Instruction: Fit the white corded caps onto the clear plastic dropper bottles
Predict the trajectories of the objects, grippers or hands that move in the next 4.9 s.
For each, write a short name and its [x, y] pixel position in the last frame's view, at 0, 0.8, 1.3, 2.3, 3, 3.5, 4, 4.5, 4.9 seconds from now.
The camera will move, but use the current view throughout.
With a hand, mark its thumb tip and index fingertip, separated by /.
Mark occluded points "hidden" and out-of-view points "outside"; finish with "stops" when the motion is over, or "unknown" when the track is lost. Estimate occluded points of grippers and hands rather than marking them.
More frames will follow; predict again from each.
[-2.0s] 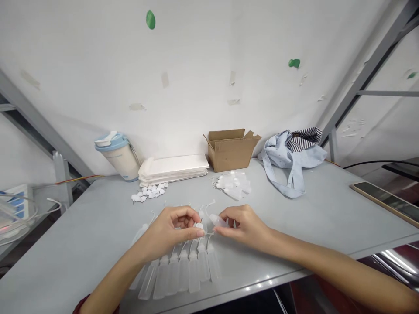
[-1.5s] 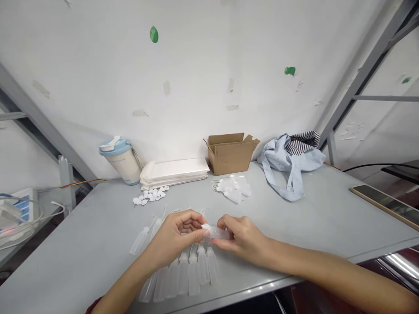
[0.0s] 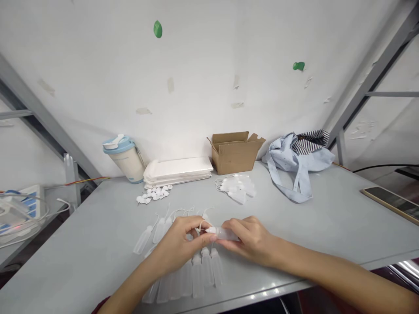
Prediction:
clear plastic dropper bottle: [225, 234] [224, 234] [225, 236] [224, 225] [224, 236] [226, 238] [230, 202] [232, 207] [233, 206]
small white cap: [211, 230] [211, 231] [212, 233] [214, 228] [212, 238] [218, 241] [221, 203] [224, 203] [225, 204]
left hand: [216, 234]/[211, 243] [218, 237]/[217, 237] [217, 235]/[215, 247] [214, 234]/[218, 232] [217, 237]/[204, 260] [218, 247]/[206, 261] [196, 214]/[197, 217] [159, 200]/[164, 197] [157, 206]/[171, 198]
right hand: [221, 240]/[226, 234] [220, 239]/[226, 234] [222, 240]/[226, 235] [221, 226]/[219, 233] [224, 243]/[221, 241] [224, 231]/[236, 248] [226, 202]/[232, 213] [232, 201]/[229, 199] [232, 204]/[229, 201]

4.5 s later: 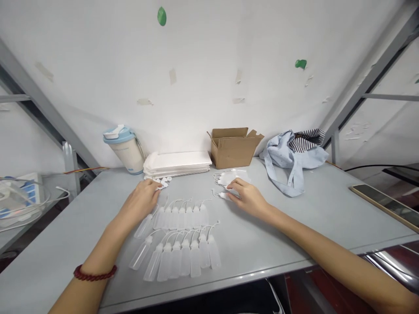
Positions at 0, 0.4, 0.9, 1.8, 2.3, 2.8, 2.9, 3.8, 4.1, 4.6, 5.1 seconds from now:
clear plastic dropper bottle: [214, 253] [214, 253] [214, 253] [227, 244] [219, 217] [215, 224] [215, 224] [214, 222] [214, 222] [217, 224] [219, 224]
small white cap: hidden hidden [168, 184] [182, 187] [199, 209] [206, 218] [206, 219] [209, 219] stops
left hand: [159, 189]/[164, 187] [157, 195]/[170, 189] [156, 197]/[173, 188] [185, 189]/[181, 192] [202, 208]/[197, 209] [213, 223]/[208, 220] [213, 224]/[207, 222] [210, 213]/[209, 226] [210, 215]/[203, 238] [214, 228]/[213, 226] [215, 226]/[214, 231]
right hand: [229, 193]/[227, 191] [229, 196]/[226, 193] [221, 236]/[215, 235] [220, 251]/[224, 253] [221, 228]/[216, 230] [222, 236]/[214, 244] [223, 235]/[214, 244] [234, 227]/[215, 238] [230, 228]/[215, 238] [222, 223]/[215, 237] [222, 222]/[218, 236]

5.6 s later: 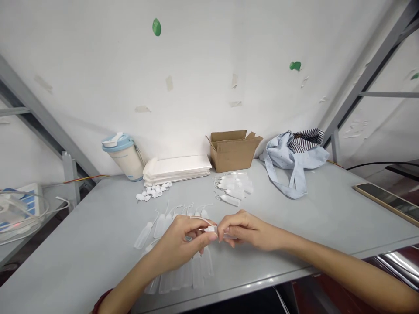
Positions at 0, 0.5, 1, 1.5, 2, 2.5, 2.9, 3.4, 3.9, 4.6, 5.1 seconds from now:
clear plastic dropper bottle: [219, 231] [220, 234] [218, 222] [220, 222] [220, 225] [218, 225] [219, 228] [219, 227] [217, 233] stops
left hand: [217, 235]/[219, 241] [214, 237]/[216, 241] [213, 228]/[216, 228] [213, 222]/[208, 249] [214, 231]/[206, 253] [214, 226]/[207, 247] [216, 231]/[206, 251] [214, 227]/[210, 246] [218, 232]/[209, 255] [218, 241]/[199, 256] [217, 242]/[194, 248]
right hand: [223, 230]/[219, 245] [221, 231]/[218, 240] [220, 227]/[217, 223] [222, 227]/[219, 222] [223, 224]/[220, 227] [223, 227]/[217, 221] [223, 227]/[218, 231] [221, 225]/[220, 233] [221, 240]/[214, 231] [220, 234]/[214, 232] [217, 226]/[217, 239]

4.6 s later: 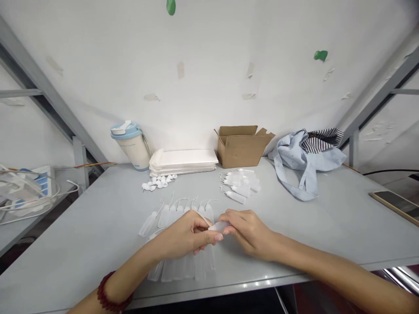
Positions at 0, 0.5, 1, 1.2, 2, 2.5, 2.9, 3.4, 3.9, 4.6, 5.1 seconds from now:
clear plastic dropper bottle: [221, 227] [217, 229] [228, 193] [235, 185] [240, 178] [238, 188] [238, 189] stops
clear plastic dropper bottle: [209, 212] [209, 212] [209, 212] [209, 212] [209, 212] [209, 212] [209, 212] [208, 218] [212, 222] [215, 208] [218, 205]
small white cap: [212, 229] [214, 232] [225, 193] [229, 184] [233, 177] [229, 187] [229, 189] hidden hidden hidden hidden
small white cap: hidden hidden hidden hidden hidden [170, 191] [173, 186] [176, 182] [185, 190] [195, 200] [199, 204]
left hand: [224, 236]/[203, 249] [221, 237]/[198, 241] [189, 194]/[188, 202] [168, 183]/[169, 183] [171, 188]/[169, 188] [173, 191]/[171, 194] [176, 185]/[173, 186] [180, 183]/[179, 184] [190, 191]/[190, 192] [201, 204]/[200, 202] [205, 208]/[205, 203]
right hand: [226, 230]/[218, 227] [223, 222]/[222, 234] [236, 195]/[230, 193] [239, 188]/[236, 182] [241, 179]/[241, 174] [234, 189]/[232, 185] [235, 190]/[232, 188] [213, 205]/[221, 214] [214, 216]/[226, 221] [213, 208]/[214, 206] [213, 206]/[214, 203]

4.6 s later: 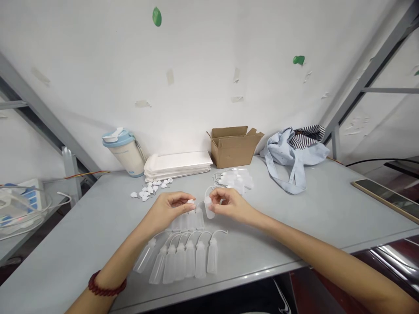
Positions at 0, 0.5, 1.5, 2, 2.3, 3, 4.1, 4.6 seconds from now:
clear plastic dropper bottle: [209, 207] [212, 204] [211, 215] [210, 212] [210, 210] [209, 209] [213, 205] [208, 208]
small white cap: [191, 201] [196, 205] [200, 213] stops
left hand: [197, 205]/[197, 204] [201, 208]/[202, 203] [204, 216]/[207, 214] [202, 205]/[206, 207] [203, 209]/[197, 208] [204, 206]/[202, 220] [203, 213]/[203, 218] [200, 203]/[198, 224]
right hand: [209, 208]/[210, 206] [209, 206]/[210, 203] [205, 221]/[203, 215] [205, 216]/[206, 210] [207, 214]/[208, 211] [211, 211]/[211, 215] [206, 212]/[218, 192] [208, 213]/[211, 212]

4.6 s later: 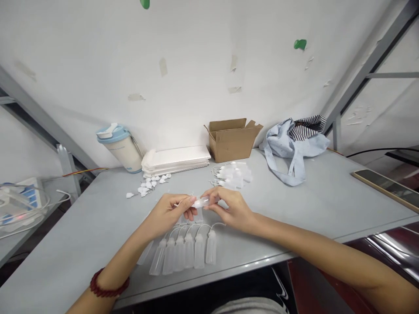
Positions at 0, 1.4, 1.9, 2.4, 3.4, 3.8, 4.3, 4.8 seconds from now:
clear plastic dropper bottle: [205, 201] [218, 188] [229, 177] stops
clear plastic dropper bottle: [211, 248] [211, 248] [211, 248] [211, 249] [208, 212] [207, 210] stops
small white cap: [198, 203] [208, 188] [220, 176] stops
small white cap: [130, 195] [130, 195] [131, 196] [170, 191] [190, 198] [195, 200] [196, 202] [196, 205]
left hand: [197, 197]/[196, 217] [174, 194]/[173, 196] [135, 199]/[136, 197] [174, 192]/[170, 190] [194, 201]/[192, 196] [199, 203]/[198, 196] [199, 205]/[195, 202] [199, 208]/[196, 206]
right hand: [206, 206]/[209, 205] [212, 191]/[213, 190] [224, 178]/[226, 176] [209, 237]/[230, 240] [204, 210]/[219, 221] [203, 211]/[212, 221] [204, 207]/[210, 222] [206, 204]/[210, 220]

